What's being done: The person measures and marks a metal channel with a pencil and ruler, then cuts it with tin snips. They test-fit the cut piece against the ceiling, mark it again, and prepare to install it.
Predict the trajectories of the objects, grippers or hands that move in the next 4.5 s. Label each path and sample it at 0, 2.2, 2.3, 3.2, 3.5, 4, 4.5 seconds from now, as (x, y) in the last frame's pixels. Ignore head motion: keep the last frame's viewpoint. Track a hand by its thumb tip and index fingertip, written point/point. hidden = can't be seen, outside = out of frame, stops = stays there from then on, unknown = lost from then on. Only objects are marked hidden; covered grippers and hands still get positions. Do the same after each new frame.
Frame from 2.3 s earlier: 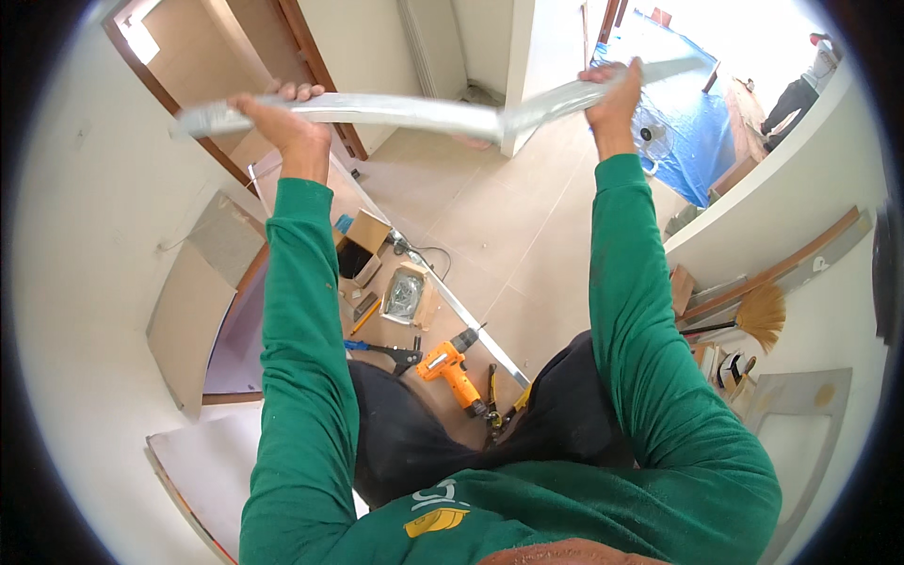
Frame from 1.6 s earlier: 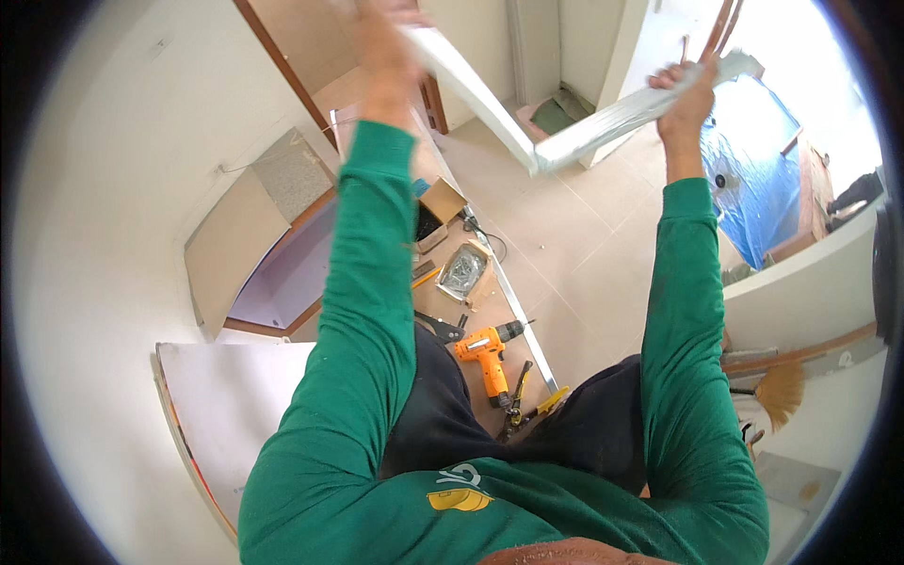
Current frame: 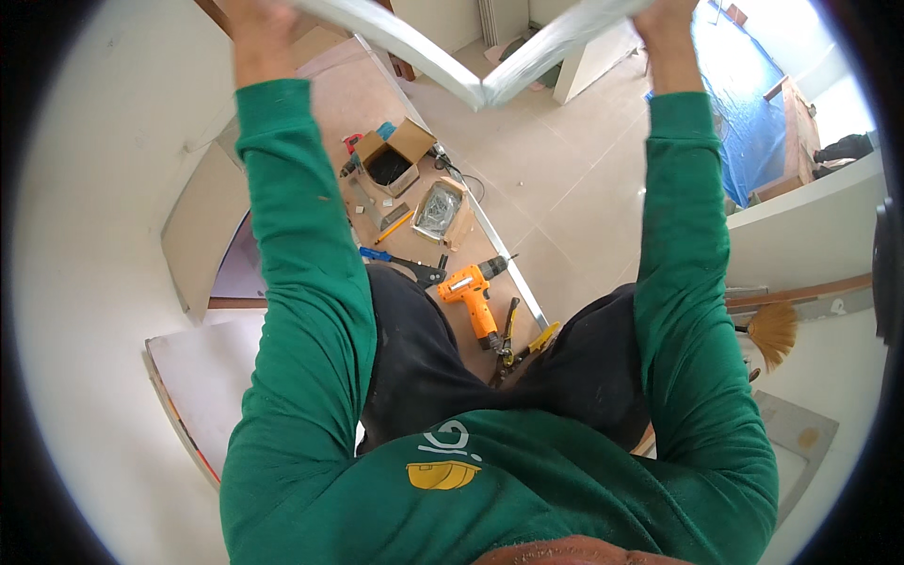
silver metal channel piece: (370, 21) (457, 249) stops
silver metal channel piece: (579, 24) hidden (558, 159) (477, 153) (484, 110) (469, 122) (494, 135)
yellow-handled tin snips: (514, 350) (514, 350) (514, 350) (514, 350) (514, 350) (557, 305) (551, 322)
left hand: outside (393, 269)/(403, 280) (398, 271)/(402, 280) (483, 169)/(490, 151) (474, 111)/(494, 126) (474, 79)/(493, 98) (520, 134)/(501, 121)

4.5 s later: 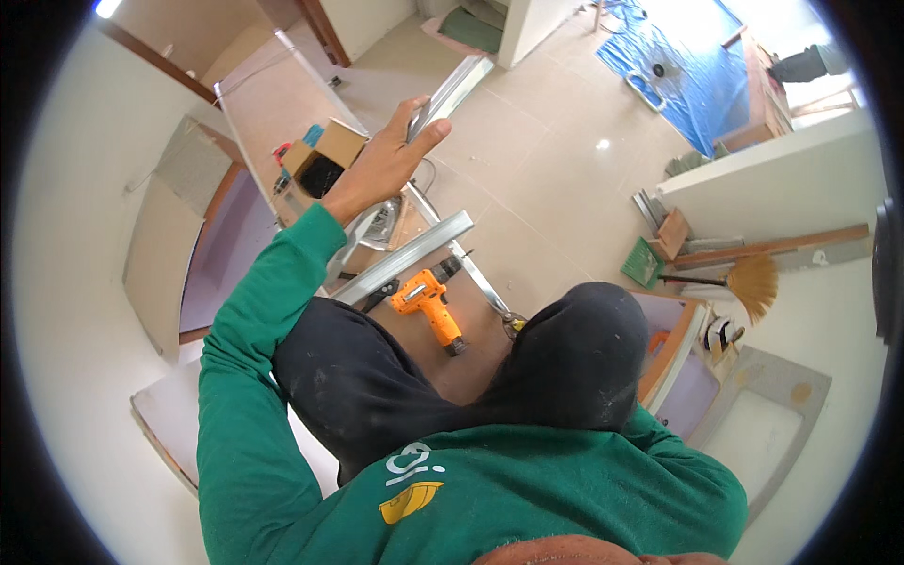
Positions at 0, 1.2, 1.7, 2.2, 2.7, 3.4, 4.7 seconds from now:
silver metal channel piece: (418, 130) (421, 148) (411, 146) (420, 148) (427, 147) (396, 125) (411, 27)
yellow-handled tin snips: (514, 325) (538, 204) (502, 181) (492, 191) (498, 189) (535, 153) (485, 194)
left hand: (446, 126)/(426, 110) (450, 141)/(425, 131) (449, 134)/(417, 127) (461, 138)/(427, 141) (472, 149)/(435, 134) (512, 191)/(469, 100) outside
right hand: (559, 300)/(560, 278) (552, 249)/(544, 209) (517, 234)/(507, 189) (504, 240)/(508, 180) (503, 237)/(506, 208) (518, 190)/(528, 190) (495, 248)/(493, 211)

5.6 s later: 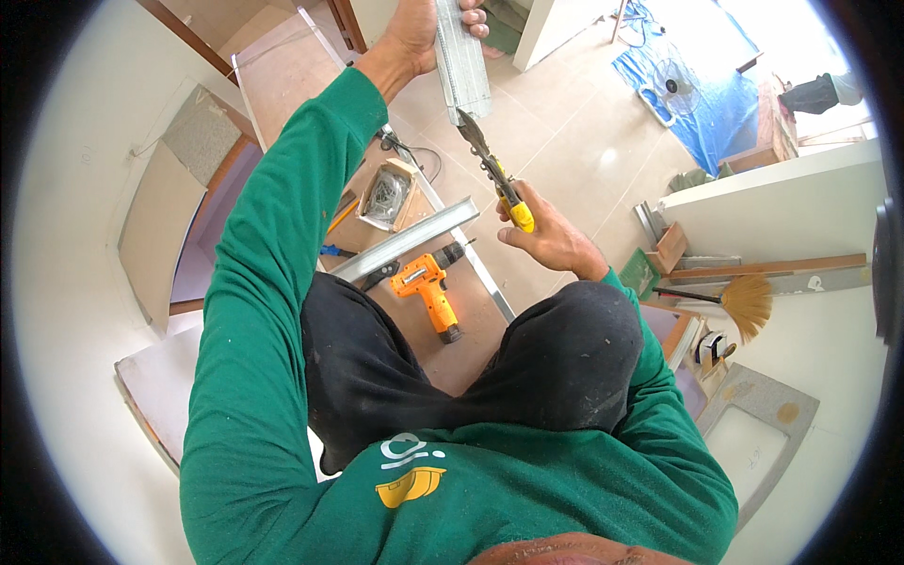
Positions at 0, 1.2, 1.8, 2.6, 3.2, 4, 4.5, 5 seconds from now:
silver metal channel piece: (455, 31) (498, 80) (464, 78) (491, 89) (514, 90) (511, 90) (519, 99) (506, 91)
yellow-handled tin snips: (496, 172) (521, 230) (509, 299) (513, 208) (508, 216) (509, 212) (510, 218) (513, 207)
left hand: outside (535, 93)/(514, 78) (487, 30)/(501, 61) (523, 73)/(528, 38) (544, 86)/(540, 42) (544, 83)/(541, 44) (553, 103)/(542, 58) (538, 95)/(537, 23)
right hand: (503, 234)/(506, 205) (518, 266)/(531, 251) (517, 304)/(514, 290) (539, 257)/(520, 205) (528, 263)/(509, 200) (525, 262)/(514, 201) (524, 264)/(523, 236) (527, 248)/(539, 241)

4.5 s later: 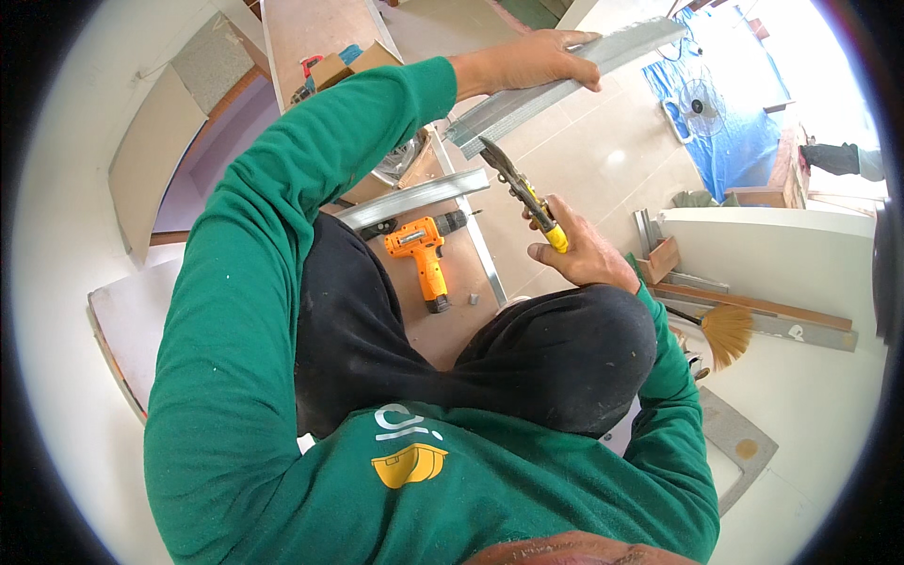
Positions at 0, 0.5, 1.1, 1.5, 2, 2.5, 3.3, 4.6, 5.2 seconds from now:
silver metal channel piece: (565, 79) (553, 68) outside outside outside outside outside (527, 64) (531, 81)
yellow-handled tin snips: (528, 196) (531, 186) (555, 134) (550, 121) (552, 126) (556, 128) (554, 132) (602, 145) (591, 155)
left hand: (602, 92)/(596, 45) (587, 80)/(602, 11) outside outside outside outside outside (550, 81)/(557, 40) (565, 85)/(563, 65)
right hand: (534, 247)/(537, 217) (538, 230)/(551, 226) (532, 189)/(538, 167) (527, 177)/(534, 151) (529, 180)/(538, 162) (532, 182)/(540, 163) (529, 182)/(537, 169) (569, 186)/(587, 180) (565, 197)/(586, 180)

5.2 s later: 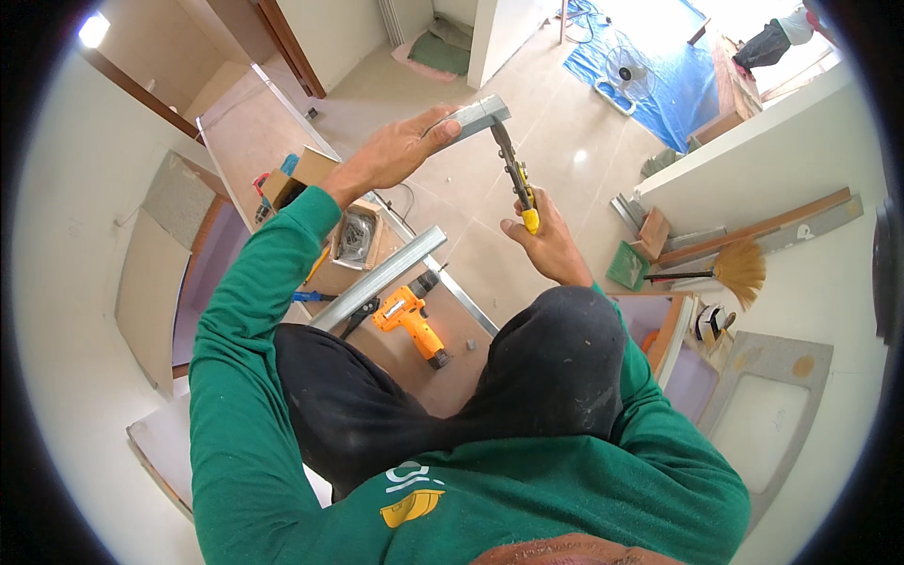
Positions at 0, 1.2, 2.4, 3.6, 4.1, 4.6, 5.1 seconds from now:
silver metal channel piece: (431, 137) (429, 143) (445, 152) (391, 101) (397, 113) (405, 119) (467, 116)
yellow-handled tin snips: (516, 175) (505, 183) (511, 187) (462, 227) (460, 228) (462, 234) (471, 244)
left hand: (455, 128)/(455, 108) (479, 140)/(442, 136) (484, 167)/(448, 138) (367, 39)/(393, 52) (372, 50)/(404, 69) (384, 54)/(415, 76) (484, 110)/(474, 117)
right hand: (506, 224)/(522, 199) (493, 228)/(516, 193) (499, 230)/(512, 234) (479, 285)/(469, 248) (475, 286)/(471, 258) (477, 285)/(479, 265) (478, 284)/(492, 278)

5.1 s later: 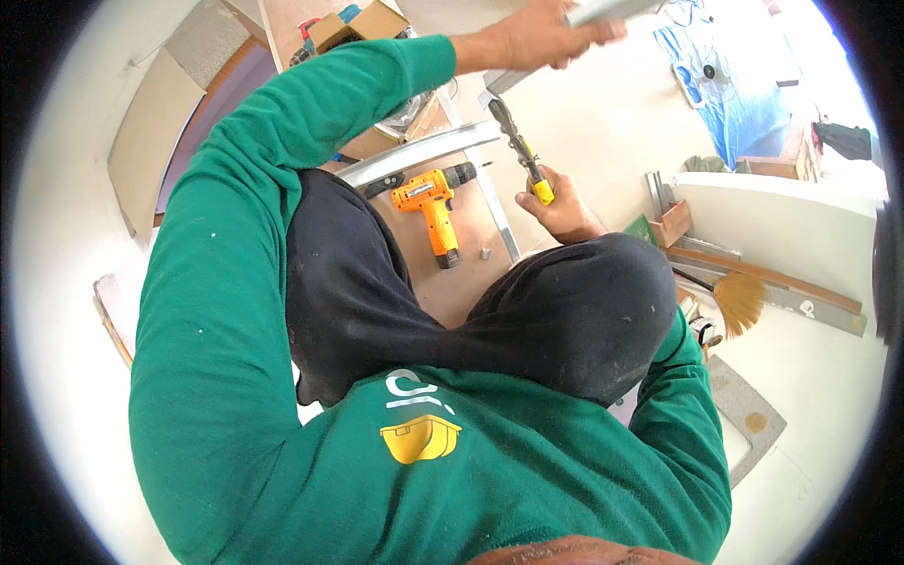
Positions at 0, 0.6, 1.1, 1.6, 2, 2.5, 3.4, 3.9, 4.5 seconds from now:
silver metal channel piece: (579, 21) (496, 4) (481, 6) (478, 10) (503, 29) (516, 33) (539, 60) (544, 66) (547, 50)
yellow-handled tin snips: (523, 150) (542, 152) (525, 166) (537, 142) (515, 167) (519, 164) (515, 175) (513, 179) (520, 176)
left hand: (605, 23)/(581, 26) outside/(519, 3) outside outside (546, 11)/(536, 31) (562, 37)/(548, 42) (577, 73)/(580, 75) (579, 83)/(580, 83) (567, 74)/(554, 52)
right hand: (518, 193)/(532, 192) (524, 192)/(528, 168) (537, 187)/(534, 160) (534, 203)/(537, 171) (531, 218)/(529, 167) (530, 215)/(531, 161) (521, 221)/(525, 175) (518, 224)/(523, 195) (529, 212)/(539, 189)

